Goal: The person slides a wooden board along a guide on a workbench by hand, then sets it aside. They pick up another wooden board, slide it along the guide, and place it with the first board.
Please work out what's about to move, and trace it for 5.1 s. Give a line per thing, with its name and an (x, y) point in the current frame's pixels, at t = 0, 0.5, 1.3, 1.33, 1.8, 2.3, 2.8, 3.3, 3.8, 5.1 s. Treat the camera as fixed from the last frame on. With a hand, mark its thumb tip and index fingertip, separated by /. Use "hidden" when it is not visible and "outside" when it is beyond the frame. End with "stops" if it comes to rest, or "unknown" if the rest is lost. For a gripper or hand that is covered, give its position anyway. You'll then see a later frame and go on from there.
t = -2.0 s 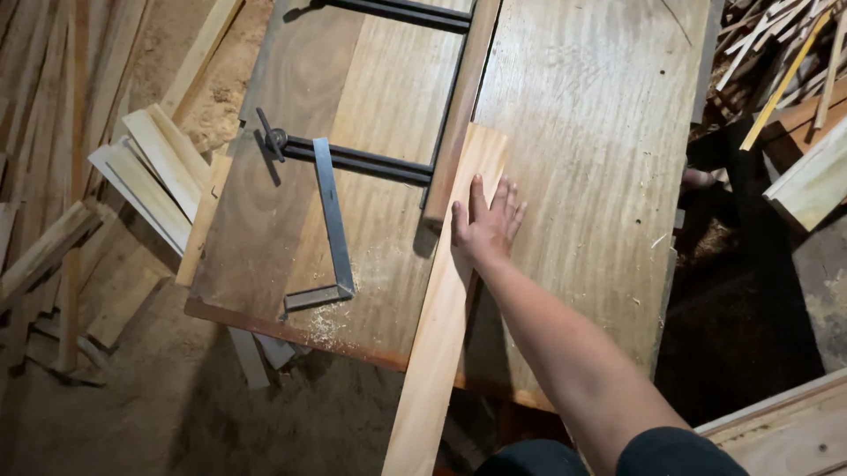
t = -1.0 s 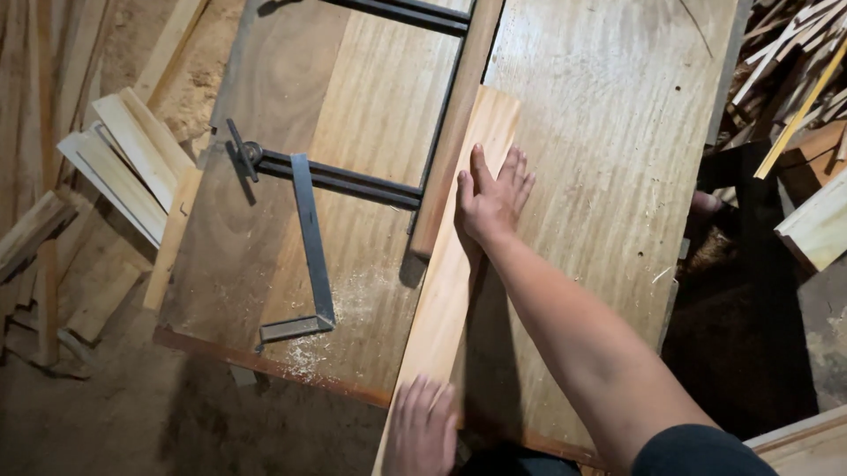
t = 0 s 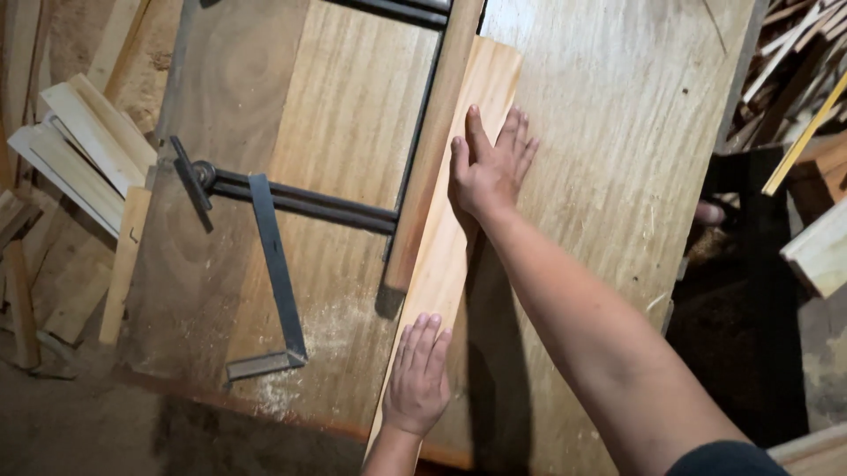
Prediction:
pale wooden board: (443, 264) (451, 232) (470, 176) (469, 176) (474, 153) (473, 133) (479, 121) (488, 96) (495, 68) (493, 98)
left hand: (436, 363)/(445, 330) (449, 331)/(458, 297) (467, 278)/(476, 247) (468, 277)/(476, 245) (472, 248)/(479, 222) (473, 229)/(482, 202) (479, 202)/(490, 176) (490, 159)/(502, 141) (496, 127)/(507, 113) (465, 292)/(471, 262)
right hand: (456, 146)/(471, 113) (467, 115)/(481, 83) (483, 61)/(500, 33) (484, 60)/(501, 32) (487, 40)/(510, 14) (487, 24)/outside (517, 180)/(519, 167) (436, 294)/(456, 254) (425, 245)/(464, 210) (460, 164)/(457, 136)

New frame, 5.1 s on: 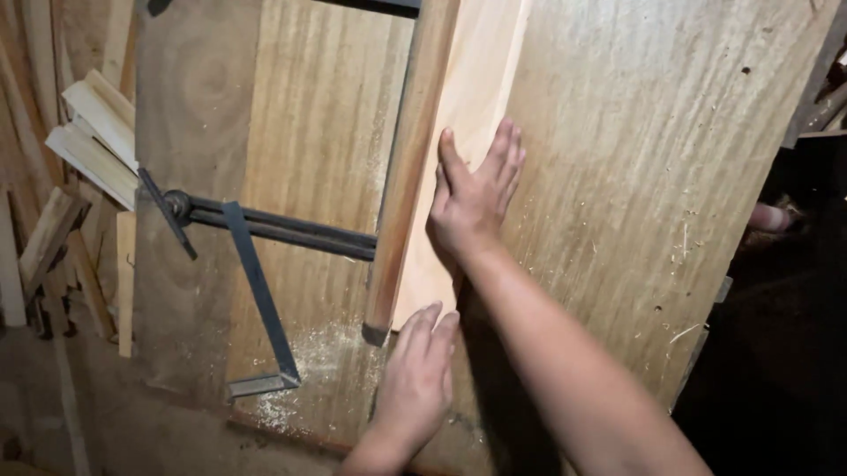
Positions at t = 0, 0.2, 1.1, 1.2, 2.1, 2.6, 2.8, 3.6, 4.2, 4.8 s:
pale wooden board: (476, 86) (478, 74) (482, 31) (482, 18) outside outside outside outside outside (686, 257)
left hand: (441, 344)/(448, 309) (447, 344)/(457, 293) (474, 276)/(477, 213) (472, 278)/(473, 211) (465, 243)/(469, 198) (485, 86)/(480, 44) outside outside outside (618, 301)/(624, 289)
right hand: (443, 170)/(437, 135) (447, 151)/(444, 115) (467, 61)/(463, 22) (466, 83)/(460, 46) (459, 226)/(458, 161) (468, 203)/(472, 123) (468, 190)/(473, 110) (489, 122)/(513, 35) (697, 143)/(693, 118) (608, 466)/(595, 441)

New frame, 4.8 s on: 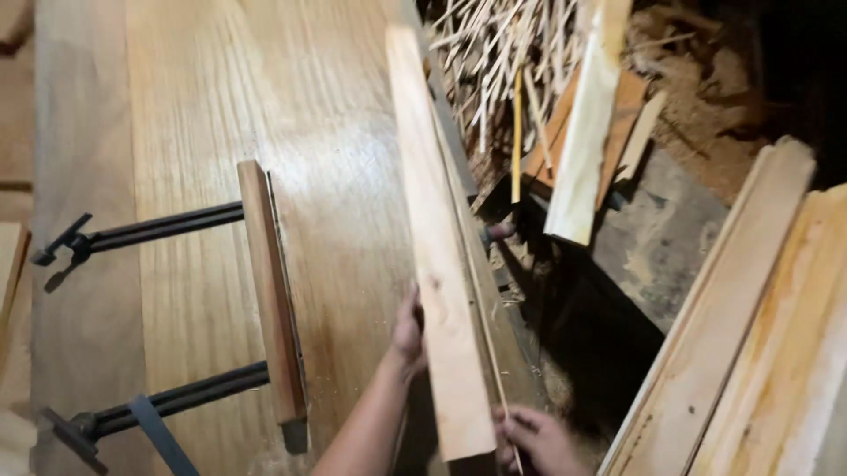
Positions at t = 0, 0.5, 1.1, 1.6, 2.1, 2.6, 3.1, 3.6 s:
pale wooden board: (437, 251) (409, 303) (353, 414) outside outside outside outside outside
left hand: (422, 291)/(432, 291) (400, 377)/(403, 388) outside outside outside outside outside outside
right hand: (504, 420)/(494, 414) (556, 436)/(549, 454) (606, 284)/(602, 272) (463, 467)/(461, 453) (458, 434)/(465, 426) (436, 452)/(452, 444) outside/(448, 475) outside

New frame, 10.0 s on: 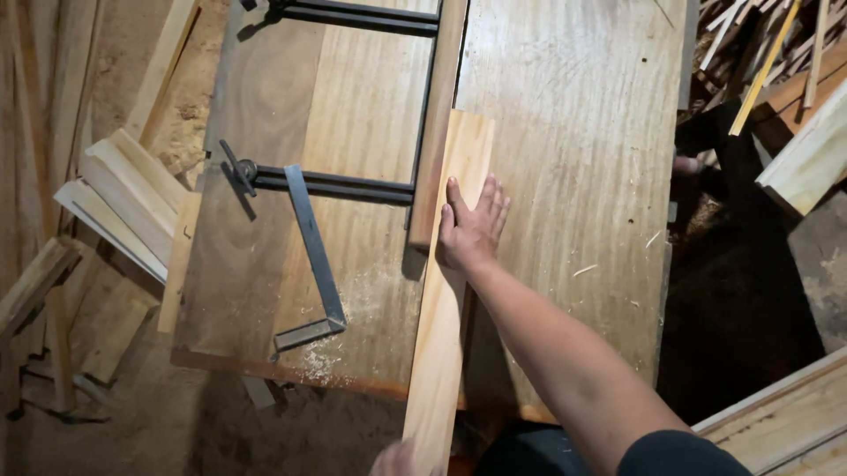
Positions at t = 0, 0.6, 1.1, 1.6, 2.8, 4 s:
pale wooden board: (443, 297) (450, 253) (453, 222) (460, 186) (459, 127) (472, 149)
left hand: (441, 451)/(417, 426) (465, 314)/(464, 279) (471, 277)/(471, 251) (475, 242)/(472, 217) (475, 151)/(476, 117) (493, 81)/(485, 89)
right hand: (445, 208)/(451, 180) (449, 181)/(454, 154) (454, 153)/(458, 126) (457, 124)/(461, 95) (490, 100)/(499, 77) (438, 168)/(448, 150)

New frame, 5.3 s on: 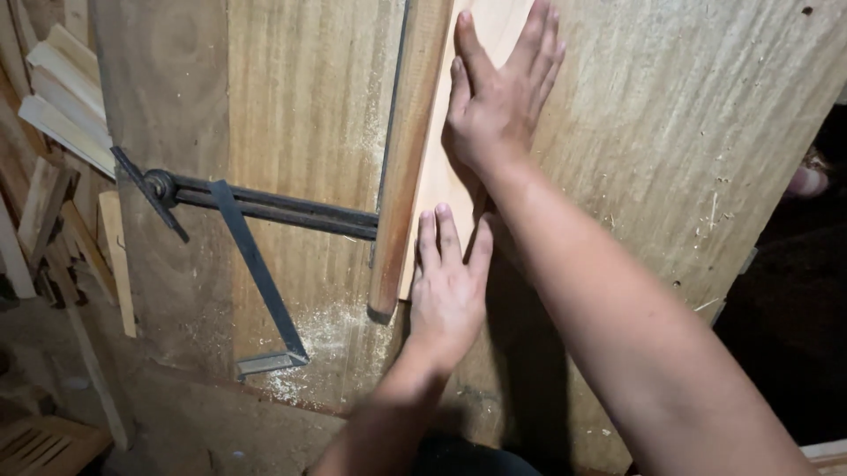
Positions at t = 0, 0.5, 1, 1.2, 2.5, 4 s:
pale wooden board: (457, 119) (448, 62) outside outside outside (742, 146)
left hand: (463, 272)/(483, 217) (475, 195)/(495, 130) (494, 143)/(509, 58) (507, 116)/(516, 25) outside (750, 145)/(767, 92)
right hand: (461, 61)/(455, 18) outside unknown

